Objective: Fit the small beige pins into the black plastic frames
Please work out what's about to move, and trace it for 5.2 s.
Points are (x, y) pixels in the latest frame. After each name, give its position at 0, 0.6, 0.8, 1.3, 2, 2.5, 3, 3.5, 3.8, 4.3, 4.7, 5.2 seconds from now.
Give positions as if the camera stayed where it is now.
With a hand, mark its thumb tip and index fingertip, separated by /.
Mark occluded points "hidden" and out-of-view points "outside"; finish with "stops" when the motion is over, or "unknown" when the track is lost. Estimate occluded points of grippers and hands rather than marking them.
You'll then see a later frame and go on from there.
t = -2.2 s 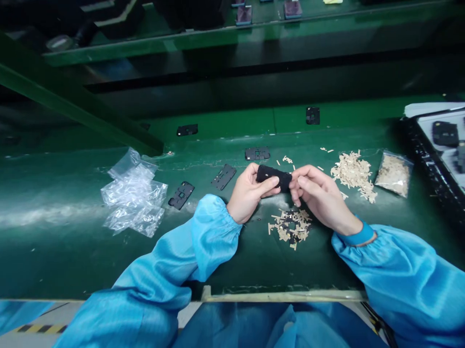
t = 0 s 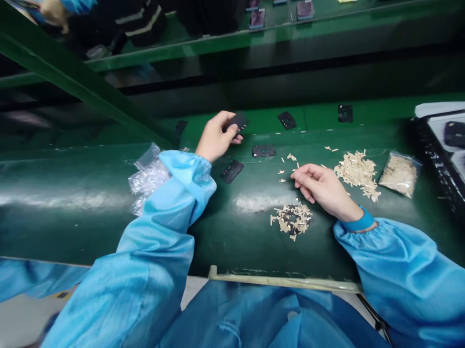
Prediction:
black plastic frame: (236, 123) (263, 171) (262, 176) (263, 180) (262, 174) (262, 175) (264, 176) (265, 179) (263, 177) (265, 178) (265, 177) (263, 173)
small beige and black pin: hidden hidden hidden (295, 192) (289, 195) (284, 181) (285, 181) (286, 181) (284, 183) (287, 182) (285, 184) (286, 180)
left hand: (238, 129)/(240, 123) (274, 166)/(274, 164) (280, 170)/(277, 163) (281, 174)/(277, 167) (283, 179)/(276, 170) (286, 179)/(276, 171) (283, 181)/(277, 172) stops
right hand: (294, 175)/(294, 180) (300, 195)/(301, 196) (299, 198)/(299, 196) (293, 191)/(299, 191) (292, 193)/(294, 196) (282, 186)/(288, 187) (285, 183)/(291, 186) (286, 182)/(292, 186) (286, 185)/(288, 190) (287, 182)/(293, 187) stops

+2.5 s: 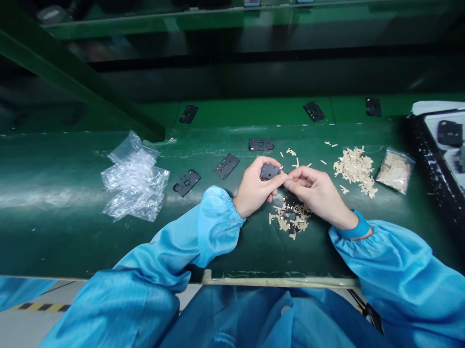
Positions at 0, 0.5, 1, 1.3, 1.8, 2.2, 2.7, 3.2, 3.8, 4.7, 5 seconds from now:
small beige and black pin: (286, 178) (287, 178) (287, 178) (285, 180) (288, 179) (286, 181) (287, 177) (285, 174) (308, 166) (293, 181) (292, 178)
left hand: (288, 175)/(277, 167) (284, 178)/(277, 168) (282, 178)/(279, 167) (281, 177)/(278, 168) (283, 177)/(281, 165) (282, 176)/(282, 167) (283, 177)/(279, 165) (284, 177)/(279, 168) (280, 174)/(276, 165) (278, 167)/(273, 158) (280, 169)/(276, 165)
right hand: (284, 183)/(289, 184) (287, 180)/(292, 183) (288, 179)/(293, 182) (287, 182)/(289, 187) (288, 179)/(294, 184) (287, 182)/(291, 187) (289, 181)/(294, 185) (292, 179)/(291, 178) (313, 161)/(314, 169) (295, 182)/(299, 184) (294, 182)/(300, 182)

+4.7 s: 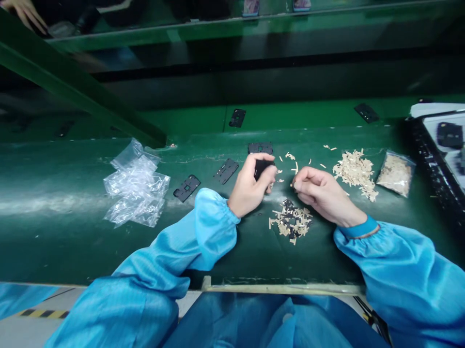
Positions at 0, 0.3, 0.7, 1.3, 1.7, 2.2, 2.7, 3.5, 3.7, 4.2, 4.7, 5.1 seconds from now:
black plastic frame: (263, 170) (277, 175) (277, 174) (279, 176) (281, 175) (282, 175) (278, 173) (276, 175) (276, 175) (278, 177) (276, 172) (276, 172)
right hand: (294, 186)/(298, 188) (293, 185)/(299, 185) (292, 187)/(298, 191) (290, 188)/(296, 193) (288, 187)/(295, 191) (290, 186)/(295, 191) (293, 176)/(292, 182) (289, 182)/(294, 188) (289, 183)/(293, 188) (290, 182)/(292, 189) (290, 183)/(292, 181) (291, 182)/(290, 183)

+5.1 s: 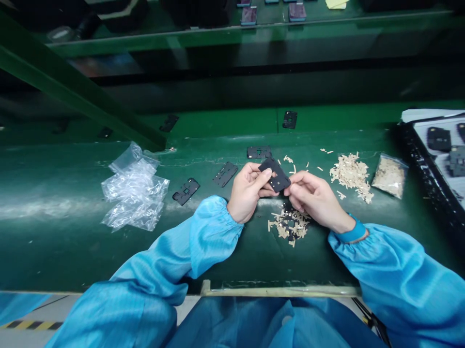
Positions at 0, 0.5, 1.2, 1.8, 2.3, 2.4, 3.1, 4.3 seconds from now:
black plastic frame: (275, 175) (271, 176) (289, 155) (387, 119) (387, 119) (387, 119) hidden hidden
black plastic frame: (169, 123) (169, 123) (169, 123) (182, 119) (212, 120) (241, 141) (261, 178) (264, 175)
left hand: (275, 170)/(264, 172) (274, 170)/(260, 172) (273, 169)/(268, 171) (216, 131)/(211, 130) (221, 125)/(210, 126) (240, 146)/(233, 146) (272, 177)/(274, 171) (278, 180)/(270, 174)
right hand: (290, 185)/(289, 186) (284, 188)/(288, 186) (308, 163)/(305, 170) (291, 179)/(288, 183) (290, 177)/(287, 183) (291, 178)/(288, 184) (289, 202)/(288, 203) (294, 182)/(292, 185)

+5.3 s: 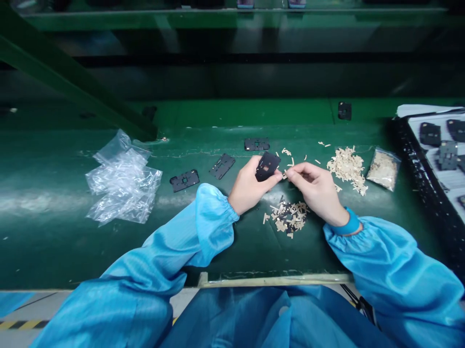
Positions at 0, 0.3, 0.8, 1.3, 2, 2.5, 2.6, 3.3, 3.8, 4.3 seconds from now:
black plastic frame: (267, 166) (267, 166) (268, 169) (261, 171) (251, 162) (260, 168) (260, 168) (265, 168) (267, 169) (269, 172)
left hand: (282, 175)/(273, 165) (279, 177)/(272, 167) (277, 177)/(271, 169) (275, 177)/(263, 168) (263, 170)/(254, 168) (274, 177)/(265, 169) (275, 177)/(264, 169) (276, 175)/(270, 168) (276, 178)/(270, 170) (276, 180)/(272, 170)
right hand: (288, 172)/(288, 177) (284, 177)/(284, 181) (283, 181)/(285, 184) (280, 183)/(283, 184) (281, 180)/(285, 179) (281, 181)/(286, 180) (281, 180)/(286, 180) (288, 176)/(289, 172) (285, 182)/(280, 181) (287, 182)/(283, 186)

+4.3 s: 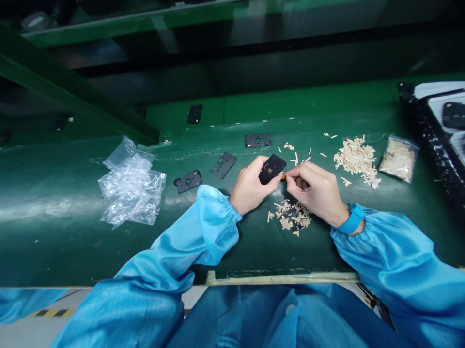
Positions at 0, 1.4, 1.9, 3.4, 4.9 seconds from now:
left hand: (279, 176)/(274, 166) (279, 171)/(270, 159) (279, 167)/(275, 166) stops
right hand: (290, 178)/(286, 182) (290, 179)/(296, 179) (288, 185)/(294, 183) stops

